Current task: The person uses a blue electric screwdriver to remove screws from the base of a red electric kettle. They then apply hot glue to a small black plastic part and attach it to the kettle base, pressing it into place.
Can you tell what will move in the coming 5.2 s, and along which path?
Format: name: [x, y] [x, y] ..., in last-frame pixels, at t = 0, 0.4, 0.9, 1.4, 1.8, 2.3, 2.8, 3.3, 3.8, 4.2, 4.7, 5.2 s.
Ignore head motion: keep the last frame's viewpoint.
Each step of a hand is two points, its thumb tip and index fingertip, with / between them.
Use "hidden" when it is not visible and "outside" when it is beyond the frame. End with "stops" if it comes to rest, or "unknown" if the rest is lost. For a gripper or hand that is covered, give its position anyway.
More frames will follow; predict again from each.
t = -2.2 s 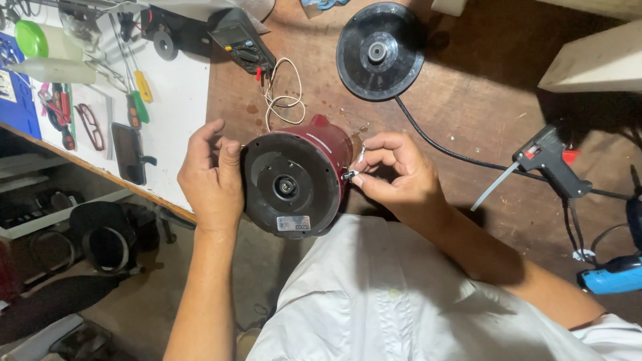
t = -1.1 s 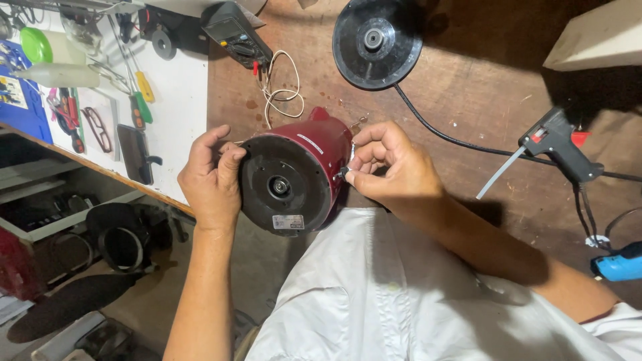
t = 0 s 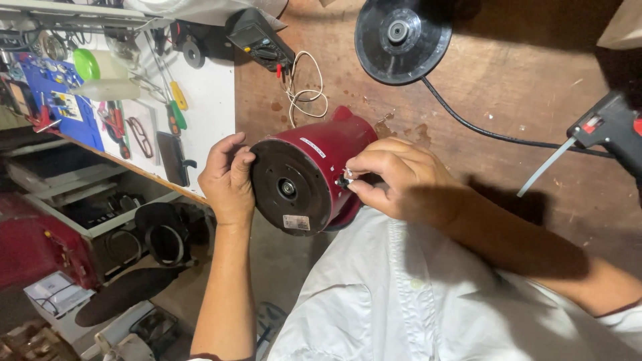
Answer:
small black plastic knob: [342, 183] [337, 183] [341, 183] [345, 176] [348, 173] [353, 175] [356, 178] [361, 185] [357, 180] [354, 175] [358, 169] [359, 172]
left hand: [252, 149]/[239, 134] [255, 149]/[241, 135] [255, 144]/[242, 133] [257, 138]/[244, 128] [258, 136]/[245, 126] [261, 145]/[261, 135] [261, 152]/[266, 139] [265, 154]/[260, 131] [269, 146]/[272, 128] [257, 143]/[257, 118] [256, 132]/[234, 116] [201, 143]/[181, 135]
right hand: [349, 177]/[349, 163] [346, 180]/[345, 164] [351, 182]/[348, 170] [355, 173]/[353, 158] [358, 172]/[358, 148] [365, 182]/[363, 157] [367, 180]/[364, 161] [395, 155]/[402, 99] [343, 114]/[327, 82] [376, 77]/[346, 58] [367, 173]/[373, 137] [407, 188]/[403, 156]

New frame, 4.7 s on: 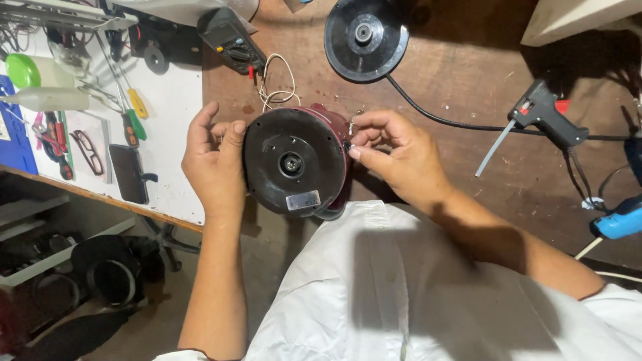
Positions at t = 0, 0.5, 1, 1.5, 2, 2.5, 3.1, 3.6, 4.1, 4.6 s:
red electric kettle: [297, 162] [301, 165] [301, 165] [301, 165] [301, 165] [301, 165] [301, 165] [301, 165] [313, 173] [290, 167]
crumpled white tissue: hidden hidden [445, 290] [387, 347] outside outside hidden hidden hidden hidden
left hand: [239, 123]/[214, 108] [185, 129]/[162, 122] [423, 341]/[413, 265] [330, 317]/[334, 304] outside outside [594, 280]/[602, 269] [485, 225]/[490, 236] [335, 140]/[334, 128] [342, 136]/[328, 141]
right hand: [353, 155]/[356, 120] [392, 165]/[384, 137] [470, 277]/[421, 275] outside/[418, 339] outside outside [553, 275]/[555, 279] [492, 234]/[495, 231] [367, 162]/[373, 176] [356, 159]/[364, 171]

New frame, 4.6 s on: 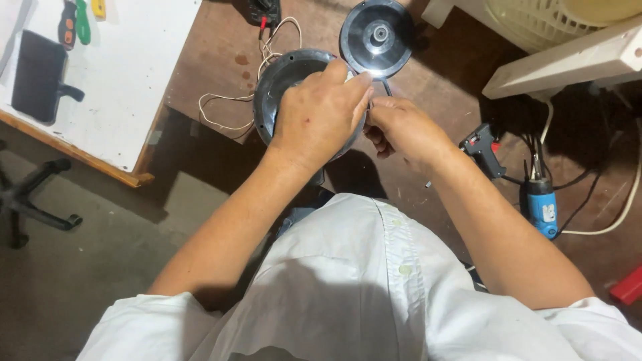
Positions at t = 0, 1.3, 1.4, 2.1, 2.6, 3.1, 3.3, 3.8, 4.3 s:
small black plastic knob: hidden [355, 112] [353, 115] [351, 115] [355, 112] [365, 110] stops
crumpled white tissue: hidden [327, 83] [325, 84] hidden hidden hidden hidden [343, 140] [422, 148]
left hand: [368, 90]/[355, 90] [367, 94]/[366, 80] [366, 93]/[365, 78] [363, 95]/[363, 80] [363, 94]/[362, 79] [363, 94]/[362, 79] [360, 92]/[362, 75] [409, 119]/[424, 100] [494, 149]/[495, 129]
right hand: [370, 117]/[376, 128] [361, 118]/[358, 115] [359, 121]/[356, 119] [355, 117]/[358, 119] [362, 118]/[366, 117] [368, 114]/[376, 126] [390, 105]/[391, 111] [414, 114]/[411, 102] [535, 137]/[518, 160]

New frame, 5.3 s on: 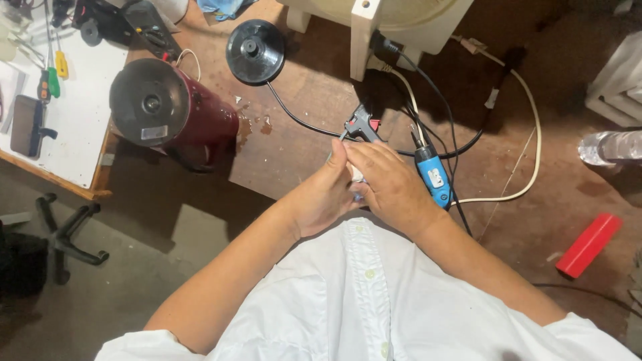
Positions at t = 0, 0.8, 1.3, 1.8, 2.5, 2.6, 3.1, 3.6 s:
red electric kettle: [173, 112] [173, 112] [174, 112] [194, 124] [206, 114] [204, 114] [185, 124] [180, 154]
small black plastic knob: [201, 102] [201, 102] [197, 96] hidden hidden hidden hidden [170, 172]
crumpled white tissue: [355, 175] [507, 156] [502, 151] stops
left hand: [342, 139]/[390, 162] [227, 221]/[236, 211] [128, 92]/[106, 74] [139, 92]/[133, 73] [130, 109]/[133, 84] [126, 107]/[130, 83] [115, 117]/[122, 96] [118, 181]/[114, 159]
right hand: [346, 188]/[343, 149] [495, 132]/[512, 112] [220, 110]/[222, 103] [210, 111]/[215, 106] [179, 80]/[188, 63] [178, 79]/[187, 63] [196, 83]/[216, 96] [204, 170]/[209, 167]

